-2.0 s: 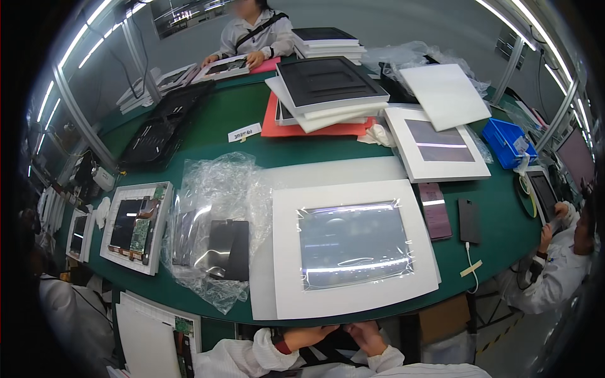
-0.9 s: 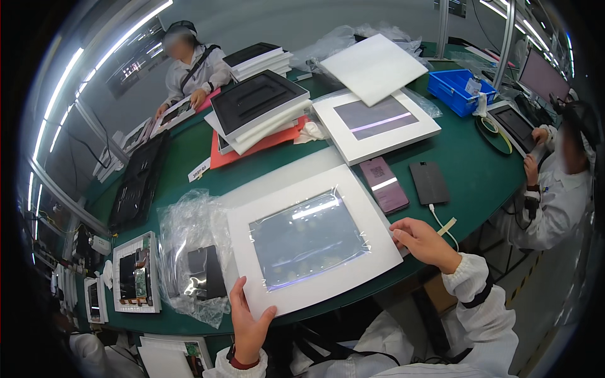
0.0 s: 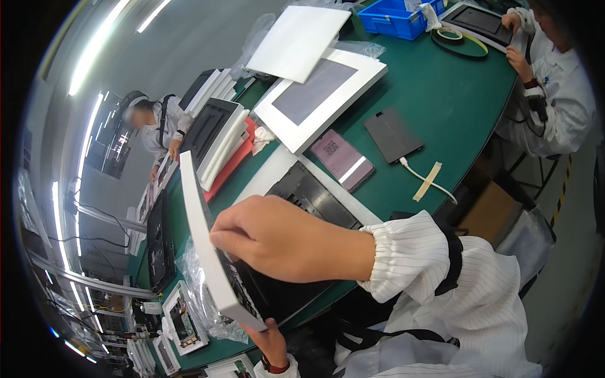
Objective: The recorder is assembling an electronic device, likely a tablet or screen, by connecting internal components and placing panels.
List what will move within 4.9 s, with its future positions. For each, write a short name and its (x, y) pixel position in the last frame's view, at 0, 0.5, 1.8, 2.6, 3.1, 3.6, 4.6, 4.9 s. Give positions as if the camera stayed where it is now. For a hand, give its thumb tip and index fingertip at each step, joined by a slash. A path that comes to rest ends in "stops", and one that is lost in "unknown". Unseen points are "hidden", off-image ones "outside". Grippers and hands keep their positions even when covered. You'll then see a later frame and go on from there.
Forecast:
white-framed display with black back: (213, 250) (190, 284) (197, 294) (203, 293) (203, 291) (198, 290) (199, 277) (246, 243)
left hand: (271, 315)/(246, 309) (254, 329)/(249, 325) (267, 331)/(257, 327) (274, 329)/(268, 325) (274, 329)/(266, 325) (268, 327)/(257, 322) (263, 323)/(256, 315) (282, 314)/(257, 304)
right hand: (221, 238)/(231, 241) (267, 254)/(266, 254) (232, 265)/(224, 237) (232, 264)/(222, 239) (234, 264)/(222, 239) (232, 257)/(226, 233) (319, 213)/(310, 187) (314, 216)/(307, 202)

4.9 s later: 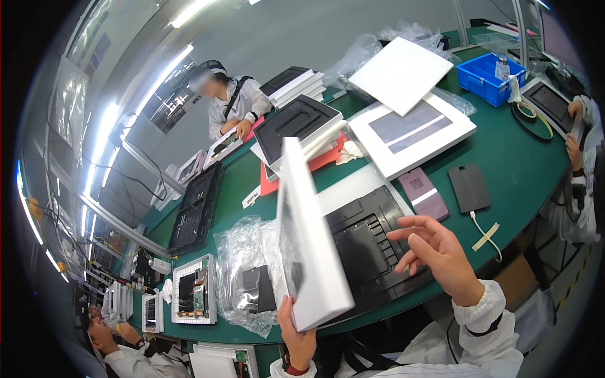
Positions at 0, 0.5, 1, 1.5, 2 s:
white-framed display with black back: (304, 241) (346, 251) (349, 253) stops
left hand: (316, 319)/(295, 302) (337, 320)/(317, 299) (338, 321)/(319, 299) (338, 327)/(322, 302) (333, 328)/(324, 305)
right hand: (413, 236)/(404, 222) (415, 244)/(412, 234) (419, 249)/(417, 241) (422, 252)/(426, 241) (426, 256)/(430, 242)

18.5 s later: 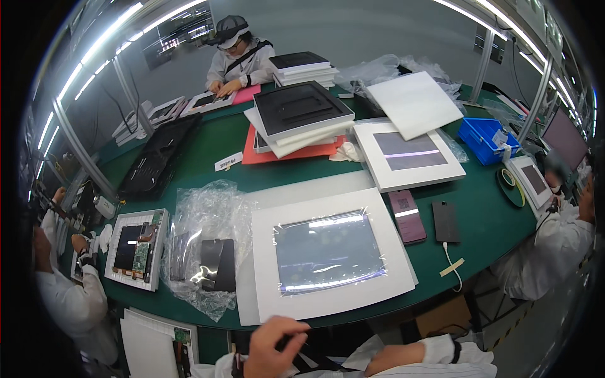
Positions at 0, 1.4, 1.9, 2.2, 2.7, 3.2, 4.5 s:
white-framed display with black back: (329, 252) (326, 247) (330, 234) (320, 240) (319, 258) stops
small black rectangular cover plate: hidden hidden hidden (350, 217) (342, 249) stops
left hand: (302, 331)/(301, 316) (261, 258)/(263, 255) (251, 269)/(247, 248) (235, 262)/(232, 243) (250, 273)/(260, 257) (312, 316)/(315, 303) (323, 322)/(338, 310)

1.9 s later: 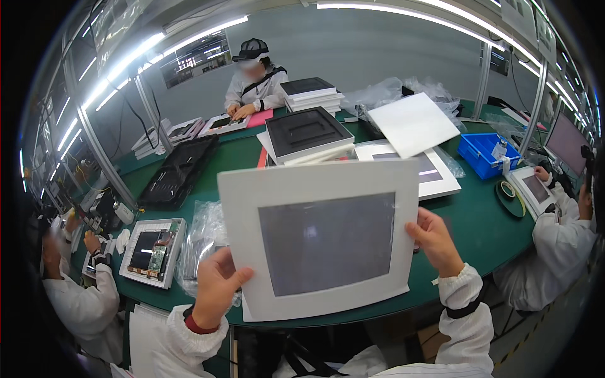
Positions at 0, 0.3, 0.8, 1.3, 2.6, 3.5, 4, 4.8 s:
white-framed display with black back: (326, 242) (317, 248) (320, 267) stops
small black rectangular cover plate: hidden (343, 226) (340, 258) (338, 258) (340, 262) (334, 262) (367, 280) (417, 271)
left hand: (253, 268)/(251, 251) (241, 262)/(238, 246) (255, 277)/(265, 263) (308, 318)/(311, 306) (320, 326)/(334, 314) (319, 324)/(330, 315) (350, 297)/(331, 270) (419, 282)/(420, 272)
right hand: (405, 224)/(398, 215) (393, 231)/(394, 217) (384, 256)/(383, 254) (364, 248)/(356, 245) (334, 234)/(329, 231) (329, 238)/(326, 234) (373, 248)/(370, 240) (438, 254)/(442, 261)

